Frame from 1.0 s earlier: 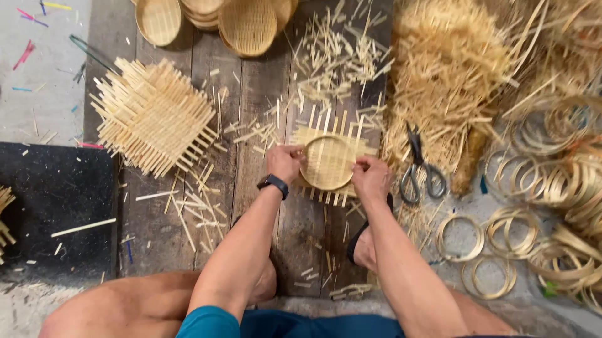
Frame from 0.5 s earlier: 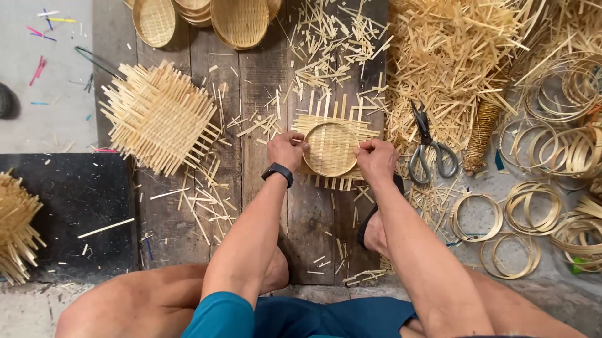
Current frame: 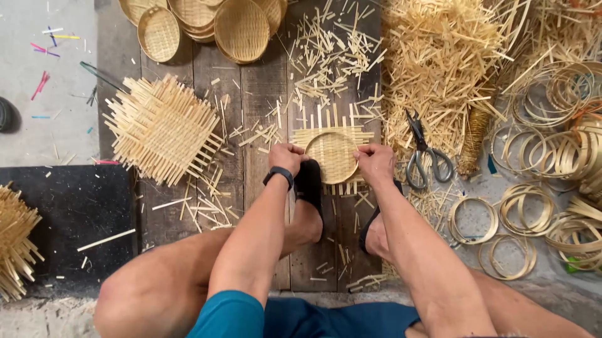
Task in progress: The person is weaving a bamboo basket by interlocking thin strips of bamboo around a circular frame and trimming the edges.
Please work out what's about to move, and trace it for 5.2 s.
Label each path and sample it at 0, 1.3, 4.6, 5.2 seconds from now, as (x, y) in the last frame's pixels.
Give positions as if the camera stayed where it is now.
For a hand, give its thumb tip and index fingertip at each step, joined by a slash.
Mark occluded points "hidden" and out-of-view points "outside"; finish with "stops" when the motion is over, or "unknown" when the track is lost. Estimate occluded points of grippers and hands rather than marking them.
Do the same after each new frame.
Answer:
black metal scissors: (423, 152) (423, 152) (399, 209) (377, 188)
left hand: (305, 156)/(300, 152) (324, 120)/(325, 121) (349, 176)/(322, 143) (345, 176)/(318, 149)
right hand: (356, 151)/(360, 147) (326, 173)/(329, 189) (394, 228)/(403, 214) (386, 198)/(395, 197)

